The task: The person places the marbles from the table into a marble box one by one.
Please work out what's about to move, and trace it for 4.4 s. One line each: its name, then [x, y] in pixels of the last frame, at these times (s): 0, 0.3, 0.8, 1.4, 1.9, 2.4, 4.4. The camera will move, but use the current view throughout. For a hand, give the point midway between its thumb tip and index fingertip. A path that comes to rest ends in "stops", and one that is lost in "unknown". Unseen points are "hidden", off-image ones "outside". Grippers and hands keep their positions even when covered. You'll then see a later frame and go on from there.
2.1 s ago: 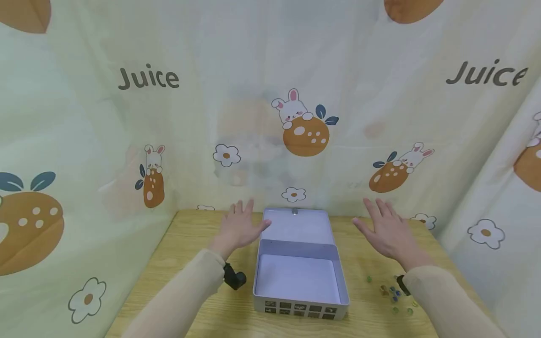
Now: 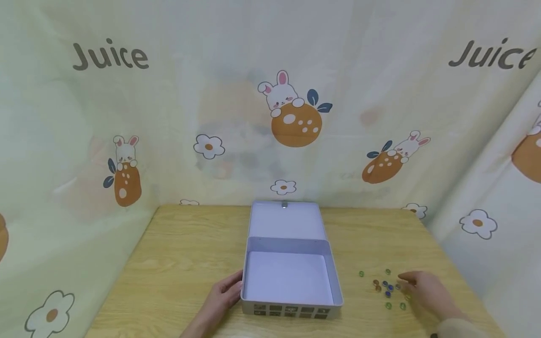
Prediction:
clear bluish glass marble: [397, 286] [396, 286] [394, 284] [362, 243] [290, 263] [284, 277] [284, 277]
right hand: [403, 277] [399, 281] [398, 282] [364, 238] [297, 260] [295, 261] unknown

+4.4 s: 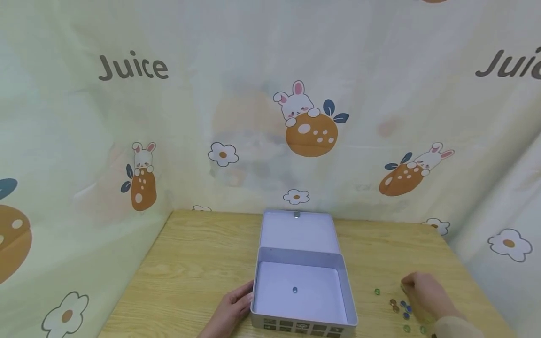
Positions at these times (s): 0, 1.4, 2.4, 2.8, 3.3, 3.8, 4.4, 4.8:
yellow glass marble: [429, 321] [429, 321] [429, 321] [429, 321] [427, 321] [402, 278] [305, 270] [301, 279]

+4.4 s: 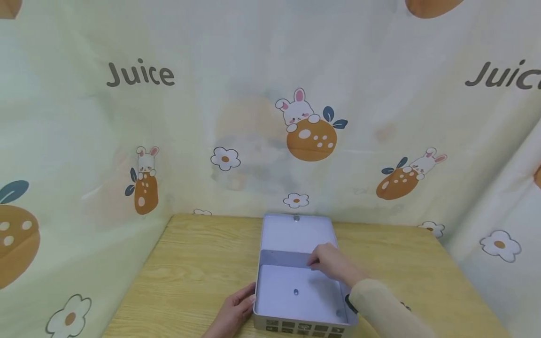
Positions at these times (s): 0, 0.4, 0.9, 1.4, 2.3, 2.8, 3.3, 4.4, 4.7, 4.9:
yellow glass marble: [310, 267] [307, 275] [320, 286] [320, 286] [320, 286] [320, 286] [320, 286] hidden hidden hidden
green glass marble: [376, 292] [376, 292] [376, 292] [376, 292] [374, 289] [375, 266] [333, 261] [320, 292] stops
right hand: [319, 264] [313, 272] [323, 263] [403, 259] [378, 287] [378, 261] [338, 260] [321, 267] [354, 257] [400, 263]

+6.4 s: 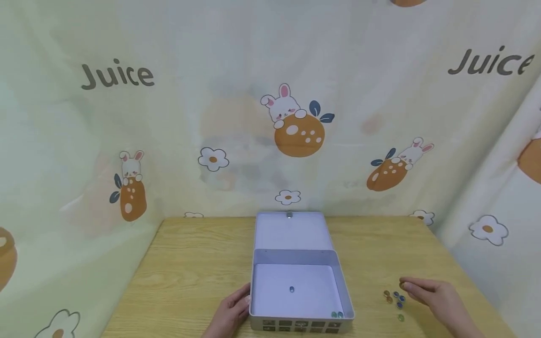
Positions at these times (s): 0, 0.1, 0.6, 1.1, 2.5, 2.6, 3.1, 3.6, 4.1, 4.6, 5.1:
green glass marble: [402, 284] [393, 278] [332, 266] [305, 278] [312, 306] [312, 306] [312, 306] [312, 306] [312, 306] [312, 306] hidden
blue glass marble: [402, 299] [402, 299] [402, 299] [402, 299] [402, 299] [402, 299] [402, 299] [401, 298] [393, 271] [360, 248] [301, 267]
right hand: [406, 279] [399, 272] [339, 262] [315, 273] [399, 272] [404, 279] [404, 293] [404, 294] [396, 266] [365, 244] [312, 263]

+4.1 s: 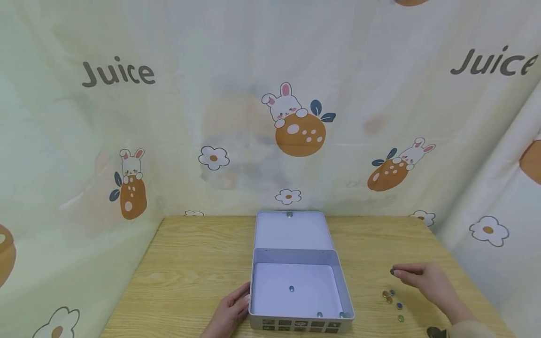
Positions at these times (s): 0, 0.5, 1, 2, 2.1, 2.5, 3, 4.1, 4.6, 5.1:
blue glass marble: [393, 271] [361, 248] [302, 267] [313, 308] [313, 308] [313, 308] [313, 308] hidden hidden hidden
green glass marble: [401, 318] [401, 318] [401, 318] [401, 318] [401, 318] [401, 318] [400, 316] [392, 270] [334, 252] [294, 271]
right hand: [396, 267] [366, 245] [312, 263] [339, 257] [359, 256] [414, 291] [404, 311] [397, 267] [339, 249] [301, 266]

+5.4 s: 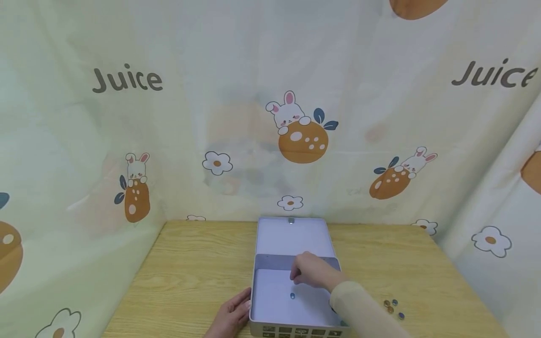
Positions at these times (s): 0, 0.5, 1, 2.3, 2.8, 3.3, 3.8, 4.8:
green glass marble: [295, 282] [298, 300] [298, 300] [298, 300] hidden hidden hidden hidden
blue glass marble: [395, 302] [395, 302] [395, 302] [396, 265] [368, 249] [303, 268] [303, 304] [303, 304]
right hand: [302, 278] [321, 265] [395, 270] [399, 262] [373, 245] [312, 265] [312, 274] [384, 265]

